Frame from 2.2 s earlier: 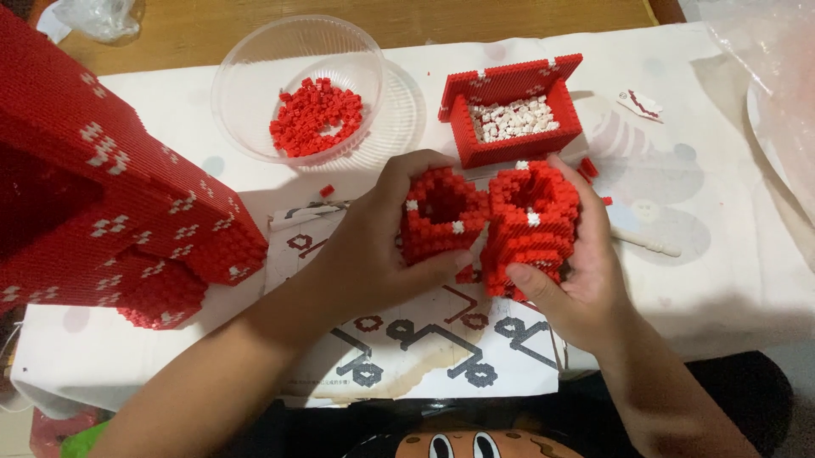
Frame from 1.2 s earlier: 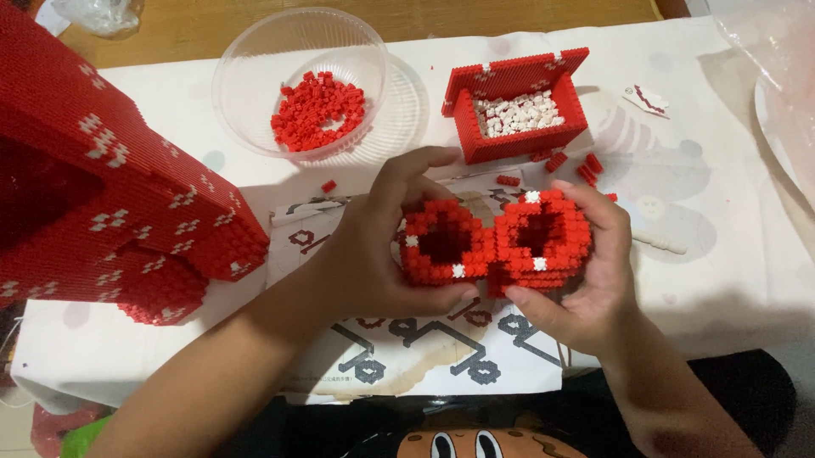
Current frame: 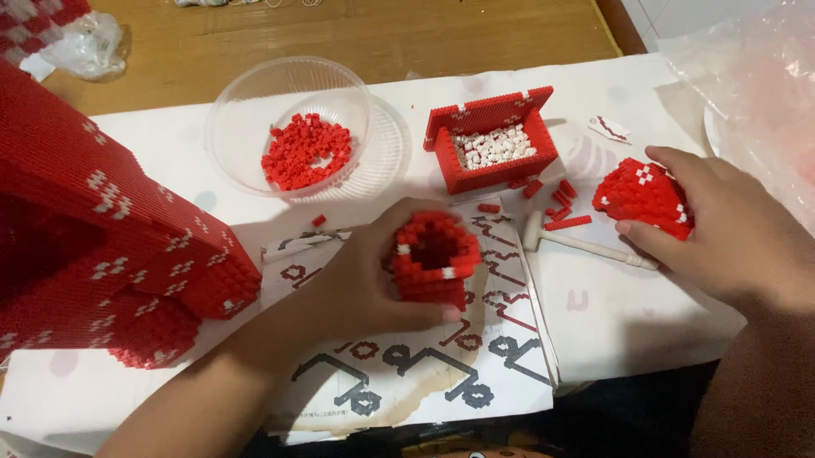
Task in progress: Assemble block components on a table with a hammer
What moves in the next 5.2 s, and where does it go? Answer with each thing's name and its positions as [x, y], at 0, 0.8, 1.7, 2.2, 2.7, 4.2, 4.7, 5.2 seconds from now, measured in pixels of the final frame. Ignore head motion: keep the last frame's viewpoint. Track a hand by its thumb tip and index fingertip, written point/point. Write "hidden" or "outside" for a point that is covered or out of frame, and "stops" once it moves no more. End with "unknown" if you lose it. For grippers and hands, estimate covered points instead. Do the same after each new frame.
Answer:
hollow red block assembly: [434, 261] [432, 277] [435, 297] [436, 304] [438, 302] [403, 255] [419, 261] [415, 263]
red block assembly with white flowers: [643, 200] [675, 217] stops
left hand: [456, 316]/[455, 225] [448, 327]/[451, 242] [445, 350]/[453, 260] [447, 355]/[457, 270] [450, 354]/[459, 271] [418, 308]/[422, 223] [424, 307]/[433, 227] [424, 310]/[431, 232]
right hand: [624, 226]/[649, 151] [502, 187]/[525, 207] [572, 219]/[596, 209] [565, 185]/[590, 178] [543, 225]/[567, 209] [813, 128]/outside outside outside

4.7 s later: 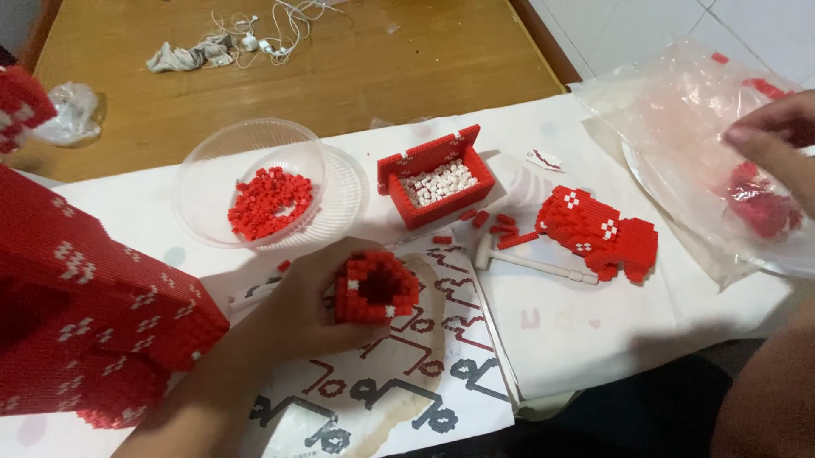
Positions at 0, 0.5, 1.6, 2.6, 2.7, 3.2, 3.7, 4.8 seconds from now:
hollow red block assembly: [377, 289] [373, 291] [364, 285] [373, 280] [373, 279] [384, 280] [388, 280] [400, 195]
clear plastic bag with a few red blocks: [703, 127] [703, 127] [748, 117] [788, 106] [763, 105] [616, 147] [588, 145] [542, 138]
left hand: [383, 331]/[388, 257] [384, 333]/[387, 261] [379, 324]/[381, 260] [385, 316]/[388, 254] [386, 317]/[388, 253] [393, 322]/[395, 248] [395, 322]/[398, 251] [398, 213]/[413, 174]
right hand: [731, 132]/[738, 129] [809, 128]/outside [803, 119]/outside outside outside [689, 149]/[713, 136] [662, 154]/[699, 133] [674, 82]/[662, 97]

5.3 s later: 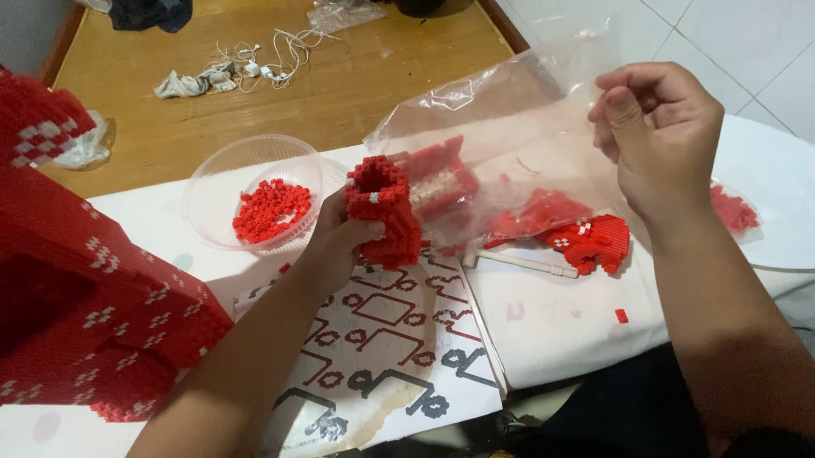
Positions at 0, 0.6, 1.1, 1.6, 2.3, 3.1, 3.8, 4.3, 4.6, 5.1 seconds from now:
hollow red block assembly: [383, 212] [369, 202] [367, 199] [356, 208] [344, 189] [357, 197] [343, 187] [349, 197] [355, 201] [396, 232]
clear plastic bag with a few red blocks: [499, 146] [486, 135] [491, 135] [533, 89] [479, 102] [493, 114] [507, 103] [684, 123] [787, 146] [538, 146]
left hand: [380, 228]/[389, 202] [359, 210]/[389, 163] [355, 205]/[388, 163] [337, 215]/[385, 175] [318, 203]/[340, 158] [328, 210]/[374, 128] [321, 193]/[360, 137] [326, 202]/[370, 152] [333, 209]/[377, 157] [401, 258]/[418, 209]
right hand: [611, 84]/[606, 87] [605, 194]/[592, 177] [583, 190]/[572, 152] [601, 123]/[604, 118] [496, 207]/[509, 173] [496, 218]/[492, 194] [539, 158]/[536, 147] [807, 106]/[805, 100] outside [778, 206]/[802, 224]

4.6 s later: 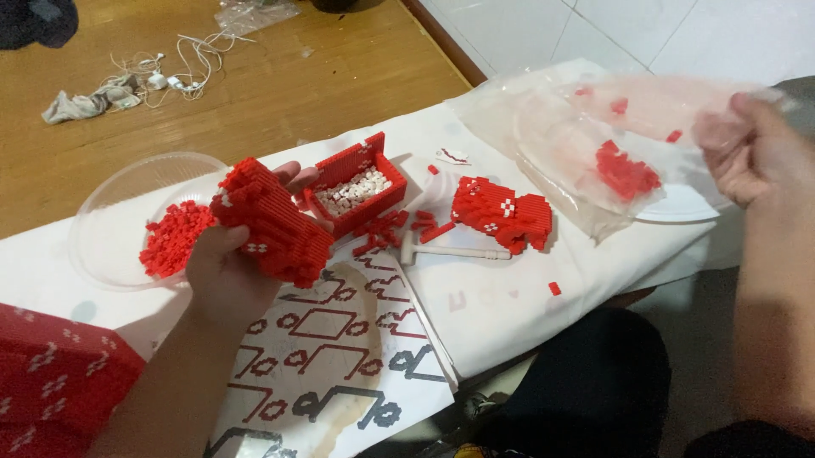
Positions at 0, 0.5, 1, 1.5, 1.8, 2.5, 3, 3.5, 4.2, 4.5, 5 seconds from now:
hollow red block assembly: [273, 223] [324, 248] [345, 259] [309, 265] [322, 278] [328, 276] [325, 272] stops
clear plastic bag with a few red blocks: [662, 121] [444, 144] stops
small red block: [554, 288] [554, 288] [539, 278] [390, 245] [368, 271] [357, 277] [339, 265] [337, 266] [336, 268] stops
left hand: [246, 236]/[291, 171] [332, 275]/[345, 219] [354, 300]/[353, 246] [331, 300]/[317, 244] [338, 317]/[331, 246] [342, 323]/[335, 243] [351, 302]/[333, 234] [361, 299]/[333, 243] [362, 298]/[334, 241] [362, 298]/[335, 243] [350, 299]/[334, 246]
right hand: [731, 99]/[735, 102] [674, 167]/[695, 180] [546, 286]/[549, 285] [415, 249]/[402, 239] [387, 286]/[381, 262] [380, 281]/[373, 273] [363, 276]/[361, 266] [365, 272]/[358, 265] [365, 272]/[358, 271] [362, 272]/[359, 271] [364, 278]/[364, 276]

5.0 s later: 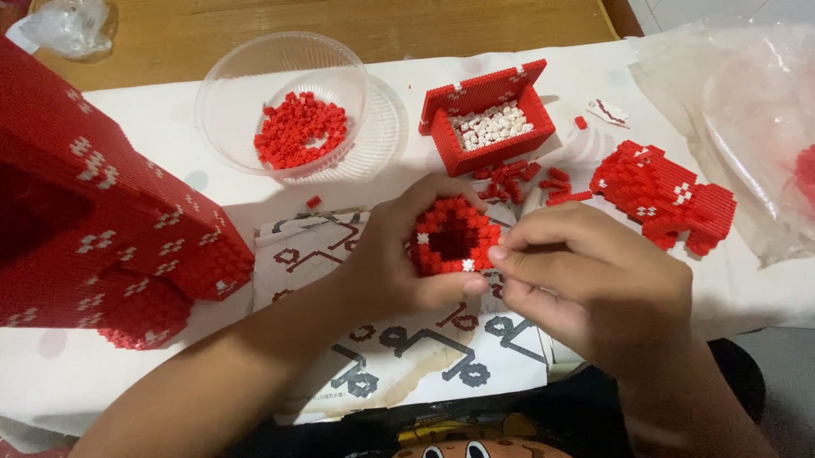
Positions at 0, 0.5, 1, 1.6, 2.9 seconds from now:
red block assembly with white flowers: [662, 196] [662, 196] [662, 196] [672, 191] [594, 190]
left hand: [484, 286]/[475, 211] [479, 255]/[478, 216] [476, 261]/[473, 217] [478, 265]/[475, 219] [477, 267]/[474, 222]
right hand: [502, 262]/[504, 261] [506, 263]/[498, 262] [634, 227]/[695, 138] [661, 206]/[685, 166] [582, 243]/[623, 163]

